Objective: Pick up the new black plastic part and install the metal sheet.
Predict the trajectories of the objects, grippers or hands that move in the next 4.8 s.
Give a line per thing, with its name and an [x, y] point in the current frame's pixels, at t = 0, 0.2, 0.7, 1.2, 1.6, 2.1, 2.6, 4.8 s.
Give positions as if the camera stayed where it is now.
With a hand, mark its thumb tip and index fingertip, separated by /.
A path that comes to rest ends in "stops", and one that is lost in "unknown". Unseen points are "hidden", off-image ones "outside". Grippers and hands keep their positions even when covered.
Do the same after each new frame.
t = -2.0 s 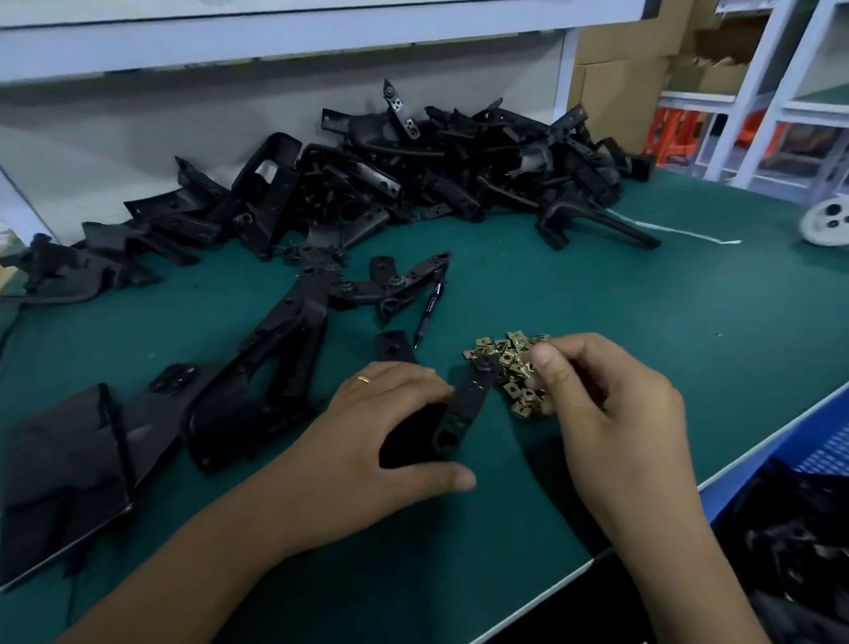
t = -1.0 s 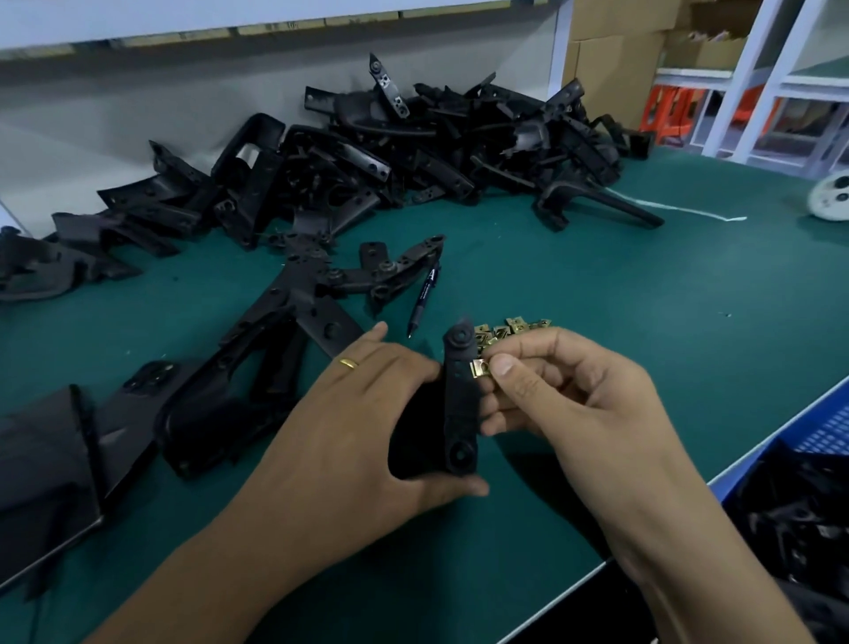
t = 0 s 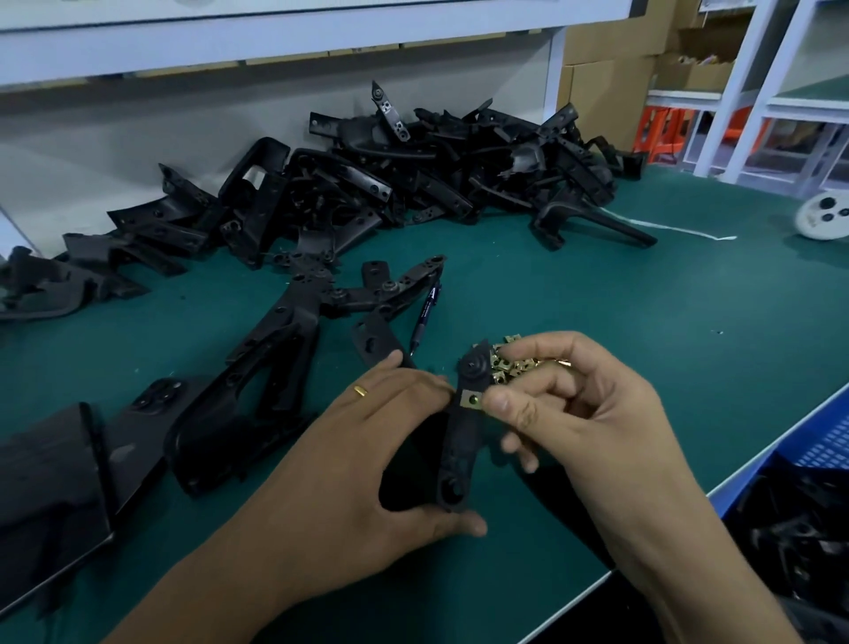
black plastic bracket: [438, 436] [417, 411] [422, 417] [421, 415] [420, 414] [399, 384] [407, 384] hidden
brass metal clip: [471, 398] [442, 374] [447, 382] [446, 379] [442, 378] [413, 349] [422, 352] hidden
brass metal clip: hidden hidden hidden [478, 425] [483, 407] [448, 412] [452, 410] hidden
left hand: [498, 526]/[470, 401] [483, 507]/[439, 396] [482, 507]/[442, 409] [480, 493]/[434, 404] [480, 480]/[427, 407] [453, 453]/[389, 369] [459, 458]/[400, 375] unknown
right hand: [491, 393]/[504, 363] [560, 356]/[554, 375] [524, 434]/[510, 421] [484, 435]/[491, 399] [485, 416]/[492, 419] [457, 397]/[457, 427] [465, 397]/[463, 429] unknown

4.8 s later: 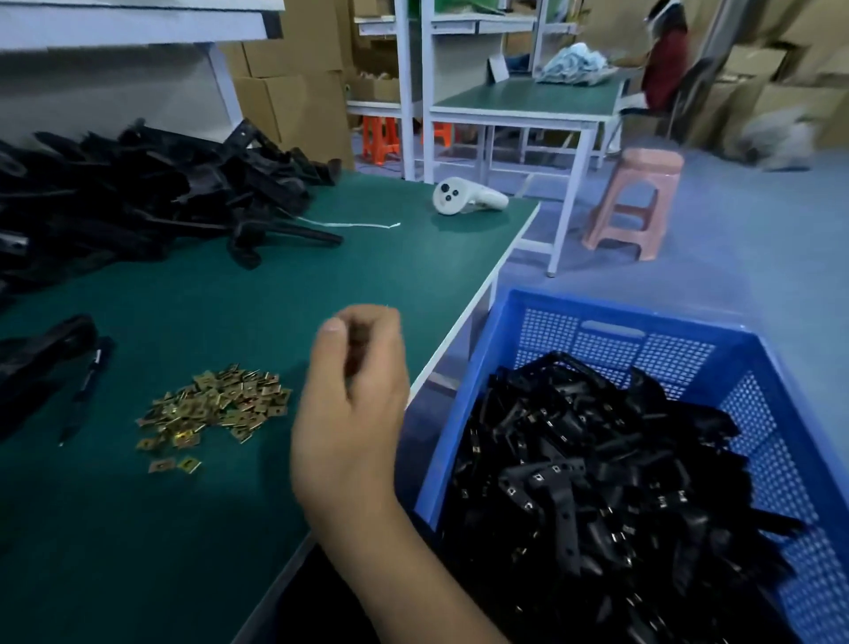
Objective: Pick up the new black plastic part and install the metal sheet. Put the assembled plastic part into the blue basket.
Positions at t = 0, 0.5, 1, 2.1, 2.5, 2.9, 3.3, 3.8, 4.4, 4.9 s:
black plastic bracket: hidden hidden outside [12, 563] [19, 544] [39, 548] [43, 544] [39, 542] [80, 534] outside
brass metal clip: hidden hidden [145, 470] [178, 414] [95, 479] [105, 486] [91, 493] [95, 485] [107, 489] outside

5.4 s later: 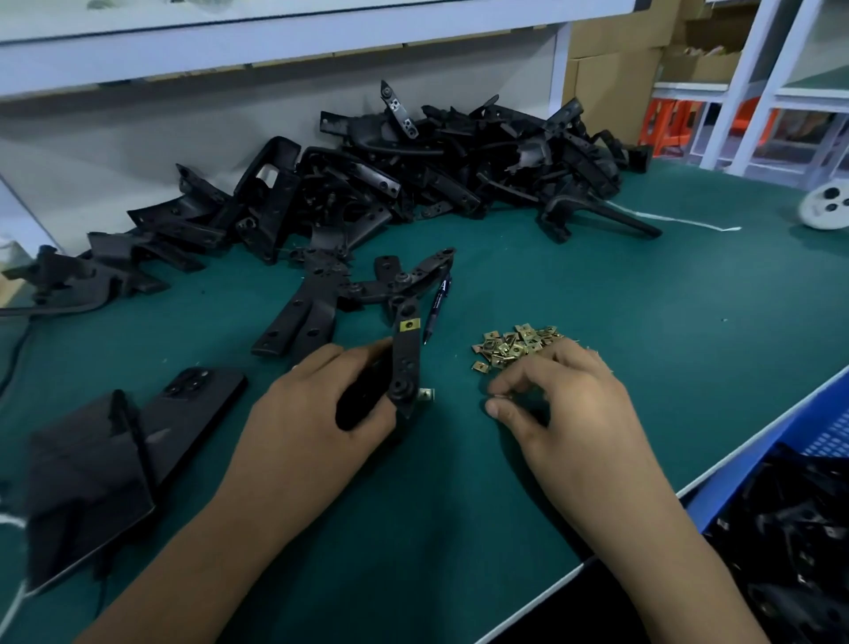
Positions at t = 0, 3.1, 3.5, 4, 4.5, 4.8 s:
black plastic bracket: [318, 319] [318, 319] [308, 321] [322, 340] [409, 374] [427, 382]
brass metal clip: [426, 394] [426, 394] [415, 388] [441, 382] [468, 375] [484, 371]
left hand: [394, 398]/[393, 350] [282, 336]/[258, 312] [334, 370]/[308, 375] [280, 390]/[293, 336] [394, 404]/[410, 329] [406, 398]/[433, 315]
right hand: [490, 407]/[496, 402] [496, 402]/[479, 383] [425, 414]/[415, 377] [437, 426]/[398, 420] [494, 409]/[471, 395] [497, 383]/[494, 374]

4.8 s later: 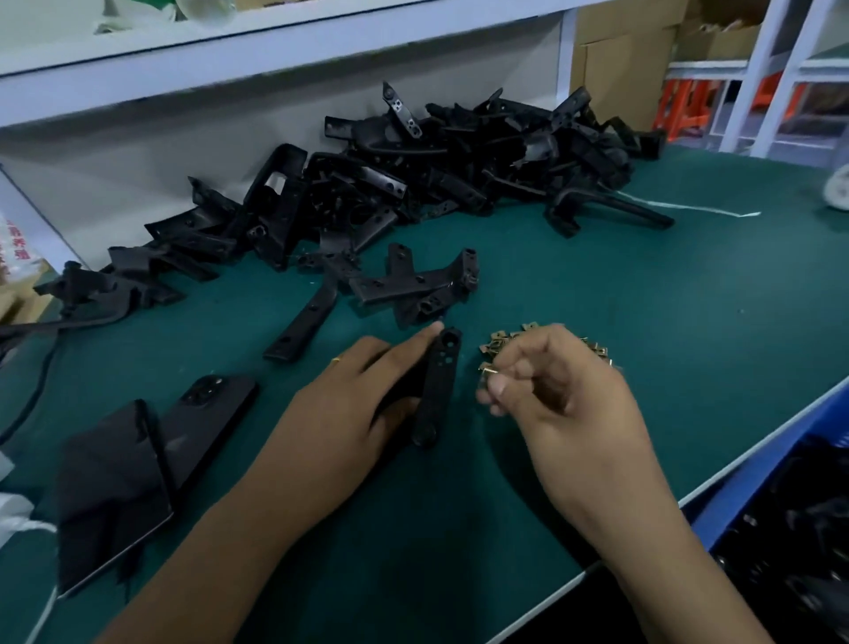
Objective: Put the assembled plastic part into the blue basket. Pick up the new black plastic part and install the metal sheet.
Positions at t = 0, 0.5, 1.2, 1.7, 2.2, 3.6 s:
black plastic bracket: [427, 388] [451, 386] [453, 387] [453, 399] [451, 401] [422, 373]
brass metal clip: [490, 372] [499, 350] [483, 356] [475, 374] [461, 372] [435, 344]
left hand: [412, 402]/[436, 318] [437, 404]/[453, 310] [436, 403]/[451, 306] [420, 410]/[449, 319] [406, 422]/[430, 328] [407, 390]/[411, 318]
right hand: [502, 384]/[498, 376] [515, 354]/[504, 337] [492, 372]/[493, 360] [484, 381]/[488, 371] [476, 406]/[486, 336] [508, 395]/[488, 399]

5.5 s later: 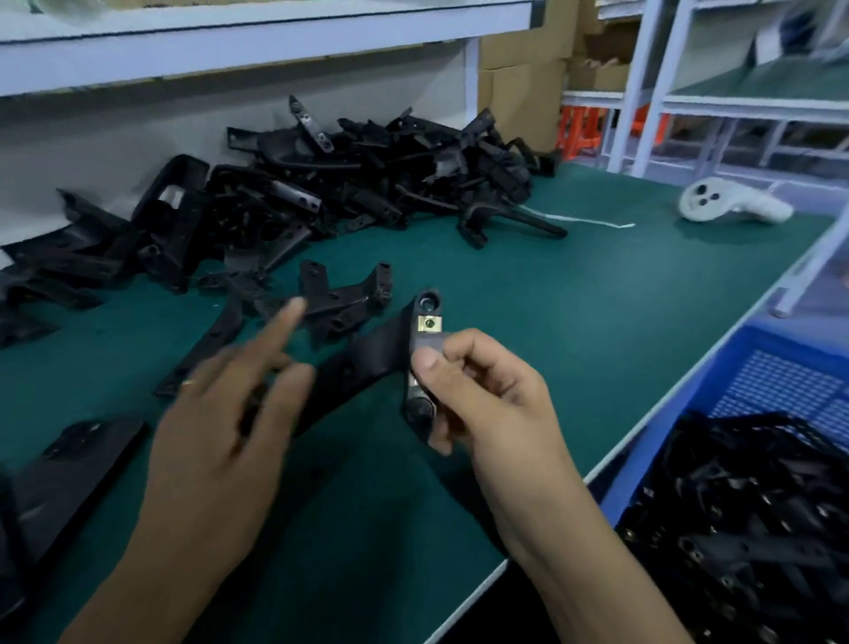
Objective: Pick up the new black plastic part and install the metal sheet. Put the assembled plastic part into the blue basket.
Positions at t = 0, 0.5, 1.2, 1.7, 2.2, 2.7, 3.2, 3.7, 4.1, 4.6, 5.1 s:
black plastic bracket: [212, 339] [197, 348] [171, 363] [226, 366] [267, 391] [321, 413] [328, 421] [353, 459] [356, 426] [361, 426] [373, 446]
brass metal clip: hidden hidden hidden hidden [429, 398] [418, 376] [431, 381] [422, 387] [398, 390] [396, 392] [404, 413]
right hand: [418, 360]/[438, 390] [597, 306]/[538, 310] [445, 367]/[440, 382] [443, 395]/[436, 386] [436, 402]/[439, 393] [433, 380]/[426, 373] [443, 379]/[434, 386] [436, 383]/[426, 394] [415, 399]/[412, 387] [405, 403]/[408, 394] [424, 414]/[437, 395]

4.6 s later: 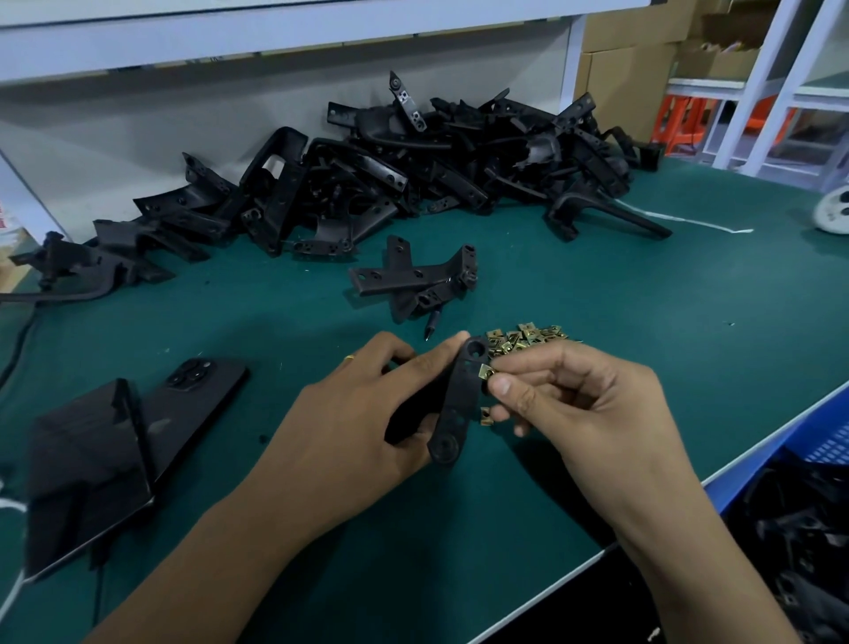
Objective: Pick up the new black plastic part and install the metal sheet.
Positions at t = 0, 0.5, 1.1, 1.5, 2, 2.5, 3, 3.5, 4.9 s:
black plastic bracket: [446, 401] [457, 422] [391, 351] [417, 364] [442, 365] [440, 362] [447, 362] [429, 369] hidden
brass metal clip: [487, 373] [493, 394] [412, 308] [439, 328] [460, 331] [457, 326] [460, 334] [444, 344] hidden
brass metal clip: [487, 417] [489, 404] [491, 388] [493, 377] [475, 381] [472, 379] [464, 385] [440, 391] hidden
left hand: [434, 429]/[464, 334] [441, 445]/[480, 352] [397, 384]/[397, 310] [415, 395]/[416, 312] [426, 384]/[431, 298] [425, 379]/[429, 294] [424, 383]/[427, 305] [394, 394]/[401, 315] unknown
right hand: [494, 385]/[499, 377] [516, 399]/[527, 382] [483, 415]/[480, 413] [503, 367]/[490, 368] [484, 357]/[481, 401] [486, 352]/[481, 396] [477, 355]/[482, 402] [459, 400]/[449, 432] unknown

